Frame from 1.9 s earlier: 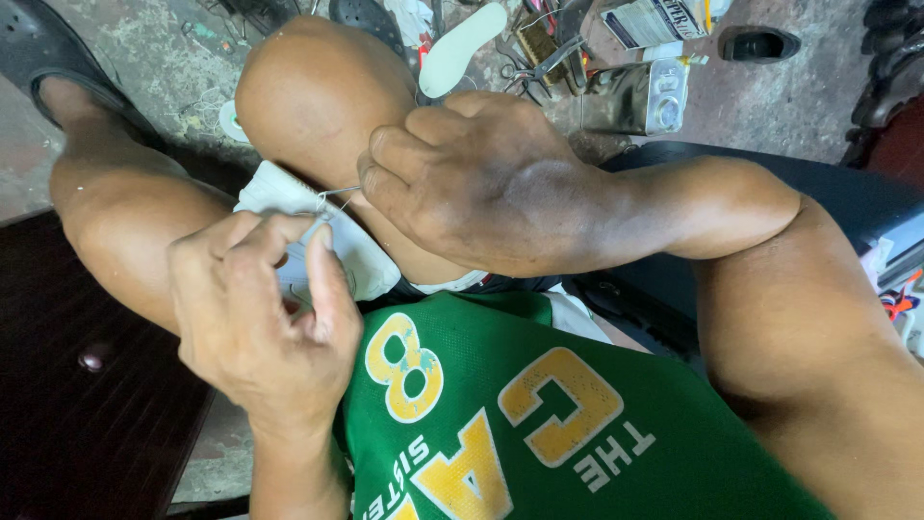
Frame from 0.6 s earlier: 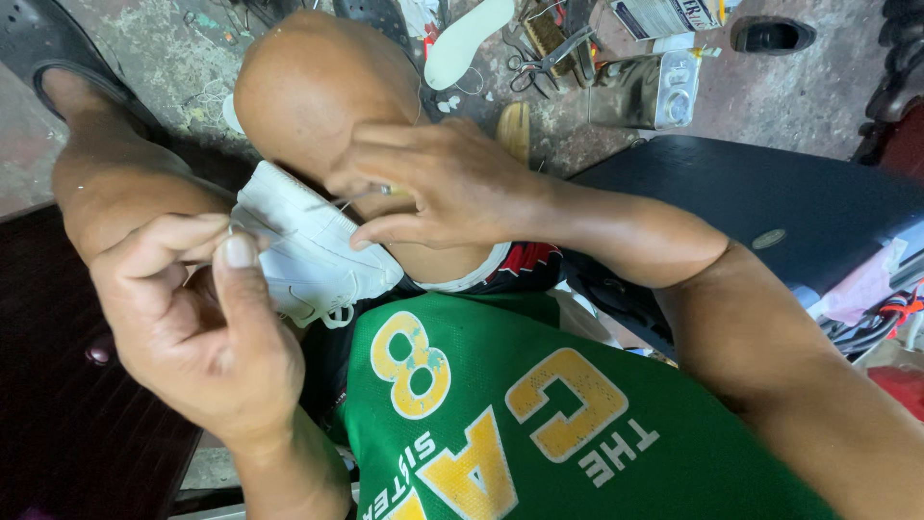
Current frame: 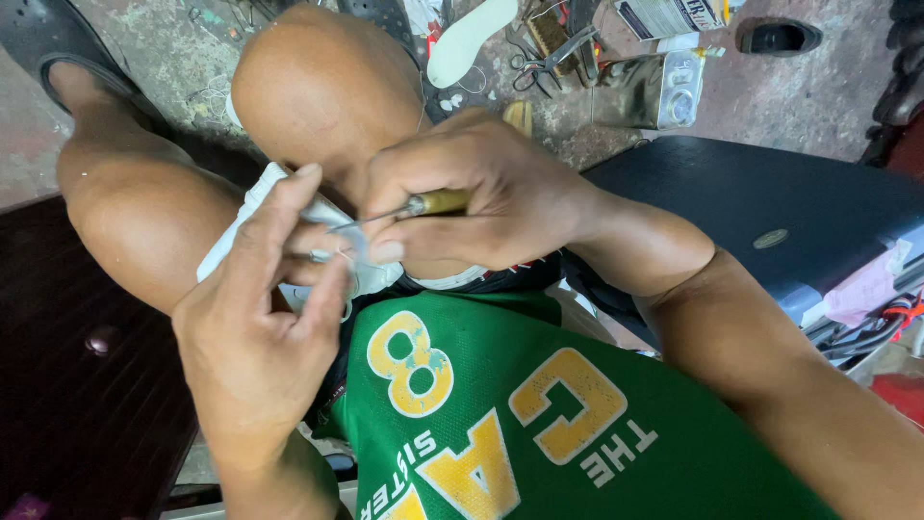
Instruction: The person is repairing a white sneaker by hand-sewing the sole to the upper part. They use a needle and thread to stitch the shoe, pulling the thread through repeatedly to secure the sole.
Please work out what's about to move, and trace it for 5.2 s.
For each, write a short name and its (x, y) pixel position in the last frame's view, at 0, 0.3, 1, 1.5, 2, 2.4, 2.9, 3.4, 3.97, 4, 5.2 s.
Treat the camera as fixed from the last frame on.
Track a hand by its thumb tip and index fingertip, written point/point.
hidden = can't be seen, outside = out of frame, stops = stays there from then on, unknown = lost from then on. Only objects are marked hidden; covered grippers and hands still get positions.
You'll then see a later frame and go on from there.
white sneaker: (303, 238) (303, 238) (303, 238) (266, 265) (275, 255) (268, 256) (294, 252) (300, 249) (279, 255) (276, 251) (260, 267)
wooden-handled sewing awl: (422, 205) (407, 209) (380, 216) (343, 240) (342, 224) (325, 224) (342, 207) (350, 229) (364, 201) (358, 202) hidden
white thread: (344, 254) (292, 233) (318, 217) (373, 140) (230, 317) (245, 304) (245, 311) (85, 276) (204, 314) (203, 310) (296, 303)
left hand: (335, 256)/(293, 177) (352, 253)/(207, 170) (343, 245)/(164, 163) (211, 333)/(220, 316) (208, 336)/(227, 345) (256, 303)/(247, 303) (179, 340)/(187, 355) (264, 287)/(249, 299) (230, 310)/(240, 343) (230, 312)/(239, 348) (302, 304)/(296, 351)
right hand: (382, 245)/(389, 228) (312, 212)/(316, 196) (415, 204)/(374, 171) (357, 290)/(297, 212) (320, 279)/(282, 213) (306, 278)/(270, 217) (322, 263)/(289, 203) (394, 264)/(304, 142) (339, 254)/(339, 204) (341, 253)/(347, 209) (252, 242)/(296, 233)

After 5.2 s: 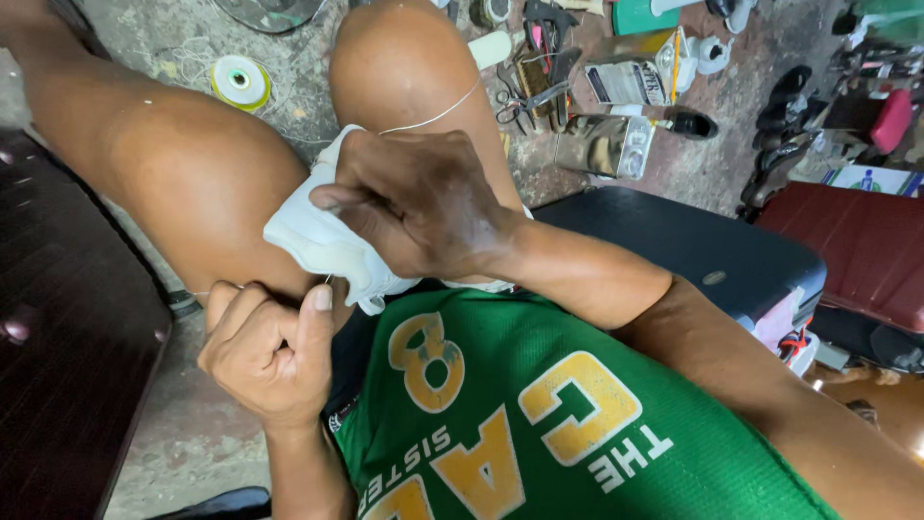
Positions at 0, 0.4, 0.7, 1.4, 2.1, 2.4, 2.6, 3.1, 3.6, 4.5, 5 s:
white sneaker: (321, 231) (358, 225) (358, 225) (361, 153) (348, 161) (343, 164) (348, 167) (348, 165) (335, 160) (405, 168) (367, 168)
wooden-handled sewing awl: hidden (399, 122) (470, 128) (446, 155) (423, 180) (419, 181) hidden hidden hidden (535, 150) (499, 160)
white thread: (328, 280) (305, 289) (194, 275) (451, 150) (200, 288) stops
left hand: (326, 284)/(309, 334) (293, 285)/(275, 330) (162, 325)/(152, 304) (348, 204)/(328, 185) (347, 204)/(320, 188) (348, 207)/(324, 193) (358, 214)/(336, 195) (368, 212)/(347, 198) (350, 219)/(329, 200) (410, 212)/(405, 204) (333, 223)/(351, 228)
right hand: (318, 203)/(367, 200) (360, 135)/(388, 165) (457, 99)/(453, 129) (553, 131)/(530, 112) (462, 195)/(439, 171) (463, 198)/(436, 171) (469, 221)/(437, 181) (450, 209)/(448, 182) (424, 184)/(413, 153) (503, 162)/(508, 152) (476, 180)/(477, 164)

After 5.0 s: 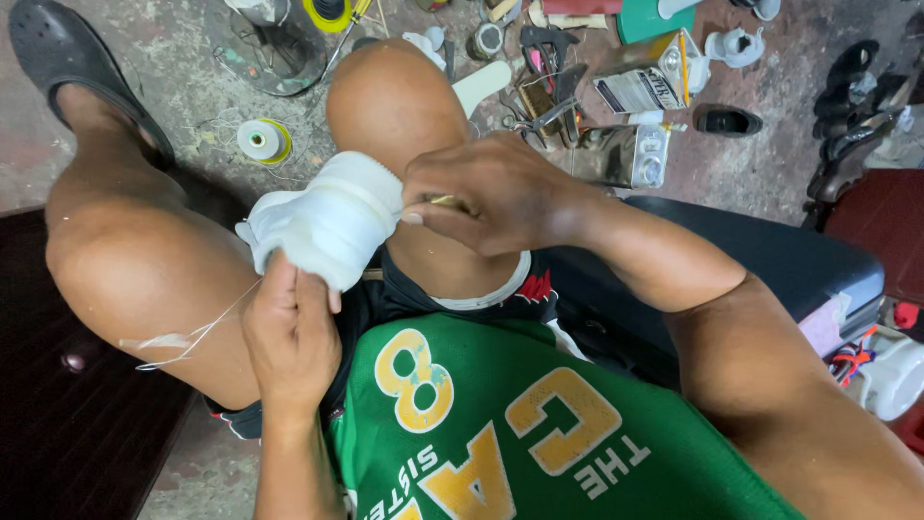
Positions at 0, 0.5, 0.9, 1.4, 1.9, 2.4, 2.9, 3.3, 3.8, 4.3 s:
wooden-handled sewing awl: (437, 201) hidden hidden hidden hidden hidden hidden (409, 217) hidden hidden
white thread: (199, 332) (208, 341) (212, 342) (214, 333) (219, 325) (416, 191) (395, 220) (396, 210) stops
left hand: (306, 269)/(326, 271) (340, 244)/(349, 231) (340, 233)/(349, 215) (343, 252)/(359, 234) (349, 240)/(360, 228) (310, 267)/(321, 249) (382, 282)/(357, 275) (398, 219)/(387, 218) (390, 240)/(370, 229) (404, 218)/(393, 223)
right hand: (418, 221)/(417, 207) (427, 235)/(398, 224) (426, 240)/(404, 232) (399, 235)/(410, 218) (400, 231)/(444, 197) (442, 187)/(497, 159) (419, 222)/(459, 193) (422, 227)/(452, 191) stops

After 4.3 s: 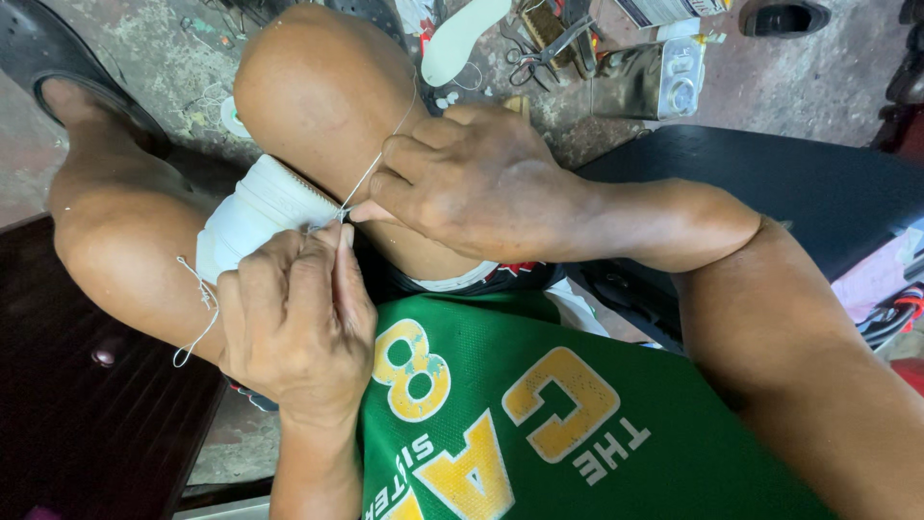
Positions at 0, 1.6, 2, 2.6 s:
white sneaker: (263, 212) (263, 212) (263, 212) (284, 228)
white thread: (346, 207) (286, 259) (321, 215) (319, 254)
left hand: (342, 223)/(329, 231) (358, 251)/(238, 172) (356, 258)/(199, 182) (336, 275)/(238, 213)
right hand: (372, 223)/(399, 190) (342, 237)/(336, 214) unknown

